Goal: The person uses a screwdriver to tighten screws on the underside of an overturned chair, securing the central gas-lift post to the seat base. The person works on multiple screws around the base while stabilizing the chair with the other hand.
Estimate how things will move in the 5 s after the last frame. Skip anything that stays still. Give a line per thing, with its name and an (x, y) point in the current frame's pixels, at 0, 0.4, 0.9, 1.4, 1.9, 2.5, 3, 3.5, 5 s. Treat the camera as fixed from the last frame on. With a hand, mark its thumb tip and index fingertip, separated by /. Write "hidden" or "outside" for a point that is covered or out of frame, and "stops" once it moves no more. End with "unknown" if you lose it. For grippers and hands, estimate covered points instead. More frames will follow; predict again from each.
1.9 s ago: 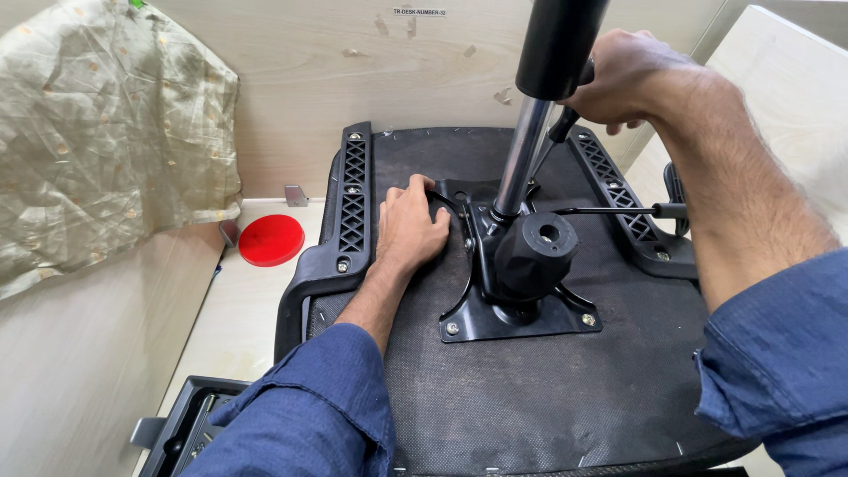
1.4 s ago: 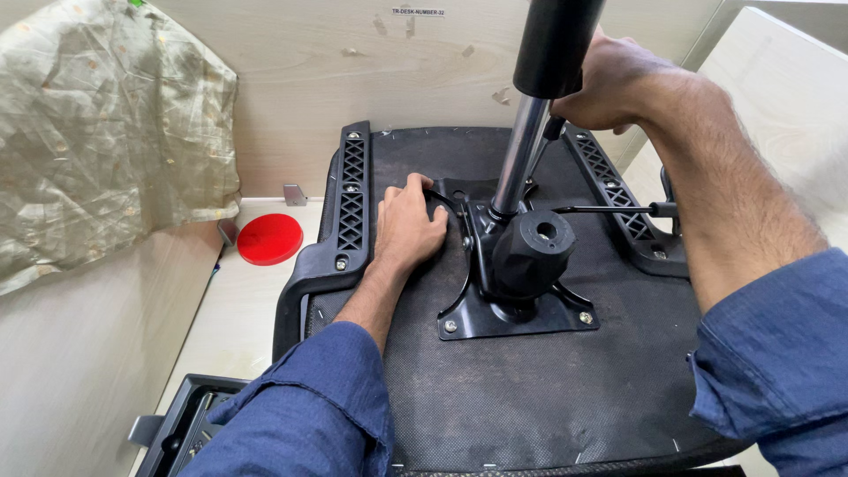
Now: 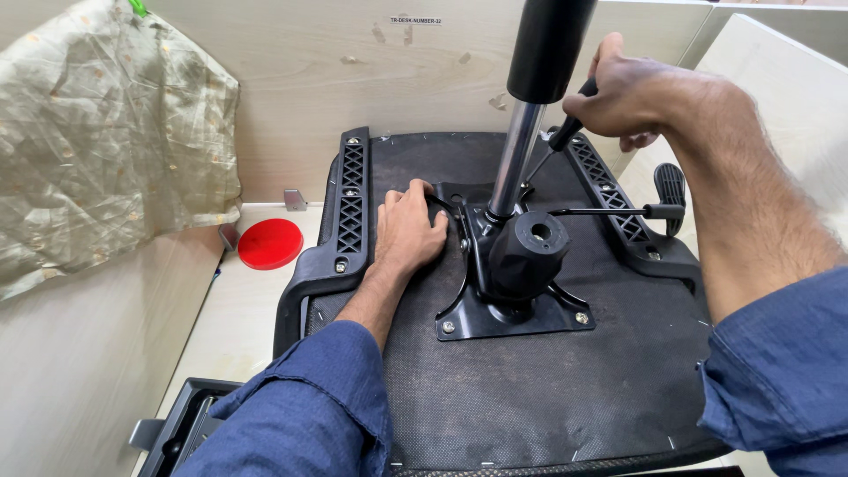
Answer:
right hand: (573, 97)/(609, 70) (575, 99)/(619, 68) (559, 100)/(603, 101) (552, 113)/(598, 78) (549, 109)/(592, 78) (567, 120)/(593, 73) (571, 113)/(615, 68) (555, 111)/(602, 135) (571, 101)/(599, 126)

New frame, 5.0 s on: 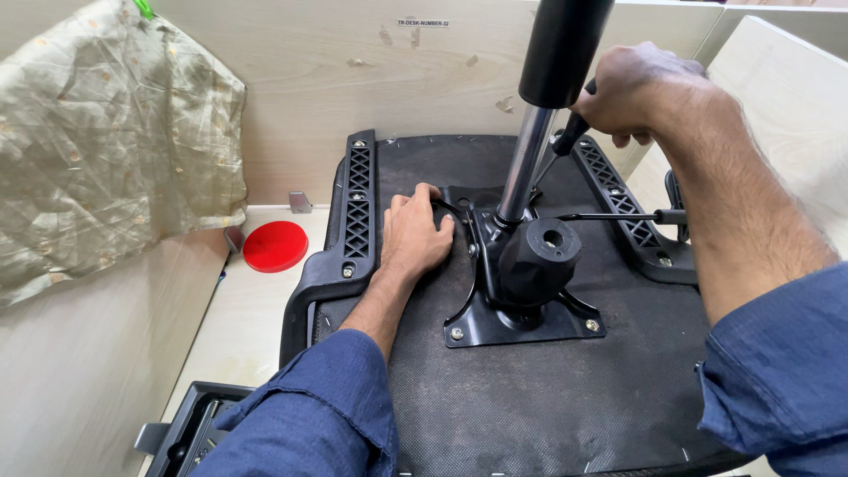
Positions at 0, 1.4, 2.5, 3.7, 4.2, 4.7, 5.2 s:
right hand: (583, 106)/(611, 132) (572, 132)/(609, 75) (591, 122)/(625, 88) (569, 119)/(614, 132) (578, 127)/(612, 92) (585, 118)/(624, 97) (580, 126)/(614, 138)

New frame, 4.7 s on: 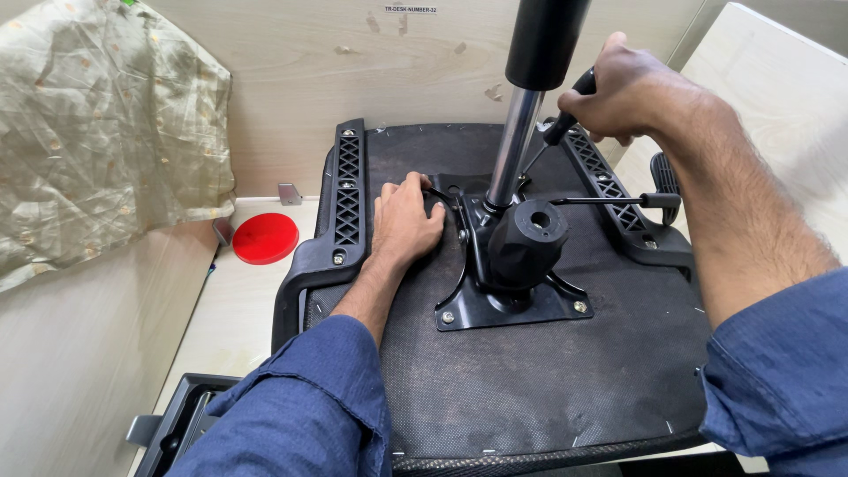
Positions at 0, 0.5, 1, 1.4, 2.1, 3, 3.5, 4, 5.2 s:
black-handled screwdriver: (560, 126) (562, 128) (561, 128) (553, 125) (558, 128) (555, 120) (551, 124) (556, 120) (581, 153)
right hand: (572, 100)/(610, 78) (567, 108)/(601, 120) (566, 101)/(606, 81) (551, 101)/(591, 132) (561, 99)/(599, 74) (553, 89)/(573, 90) (550, 99)/(562, 59) (556, 88)/(565, 71) (603, 132)/(624, 112)

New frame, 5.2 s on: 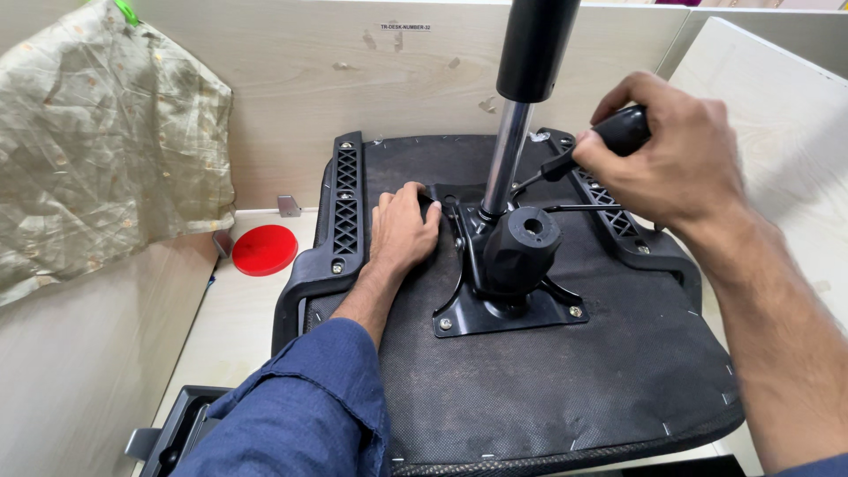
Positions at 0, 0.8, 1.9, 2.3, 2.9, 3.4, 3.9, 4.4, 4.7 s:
black-handled screwdriver: (570, 160) (469, 154) (438, 150) (438, 146) (433, 143) stops
left hand: (438, 206)/(422, 193) (433, 207)/(404, 182) (434, 210)/(421, 192) (436, 213)/(420, 191) (426, 211)/(415, 191) (418, 211)/(401, 179) stops
right hand: (590, 140)/(609, 121) (477, 122)/(498, 111) (427, 127)/(451, 114) (427, 122)/(450, 105) (430, 108)/(448, 88) (436, 100)/(456, 69) (441, 100)/(457, 76) (416, 93)/(447, 85) (430, 102)/(454, 91)

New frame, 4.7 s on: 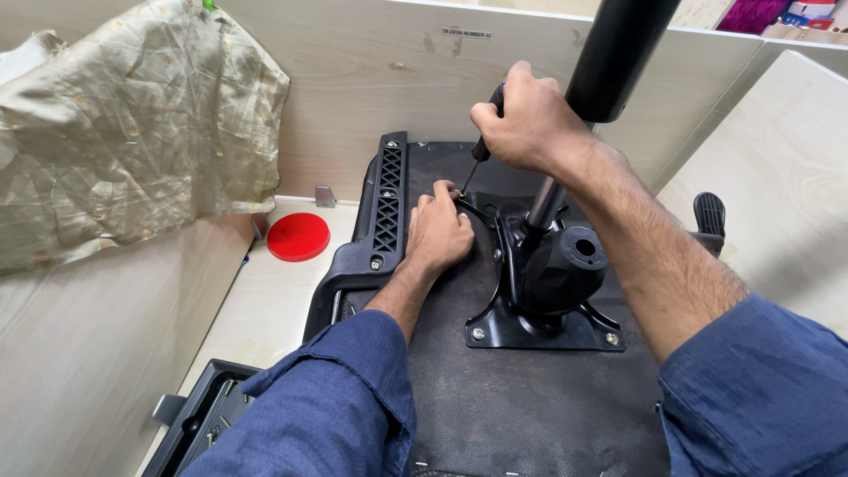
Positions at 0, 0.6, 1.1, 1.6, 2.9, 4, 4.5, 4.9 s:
right hand: (489, 110)/(513, 102) (471, 116)/(497, 102) (480, 111)/(499, 107) (490, 121)/(495, 101) (473, 123)/(500, 117) (477, 124)/(490, 113) (481, 121)/(487, 91) (478, 113)/(502, 101)

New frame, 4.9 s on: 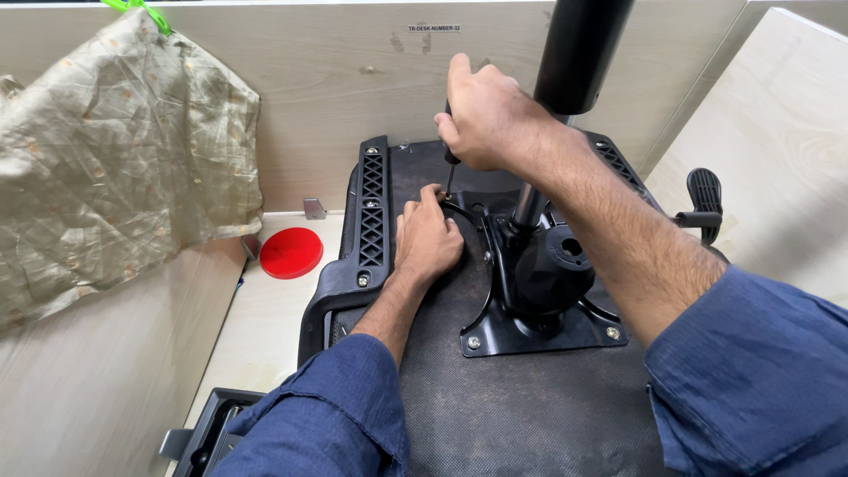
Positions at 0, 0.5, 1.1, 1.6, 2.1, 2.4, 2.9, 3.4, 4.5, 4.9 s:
right hand: (448, 115)/(472, 99) (452, 120)/(456, 85) (435, 115)/(467, 103) (456, 117)/(469, 91) (435, 120)/(479, 136) (434, 142)/(461, 104) (442, 119)/(480, 115) (455, 134)/(457, 111) (434, 142)/(477, 122) (458, 133)/(481, 88)

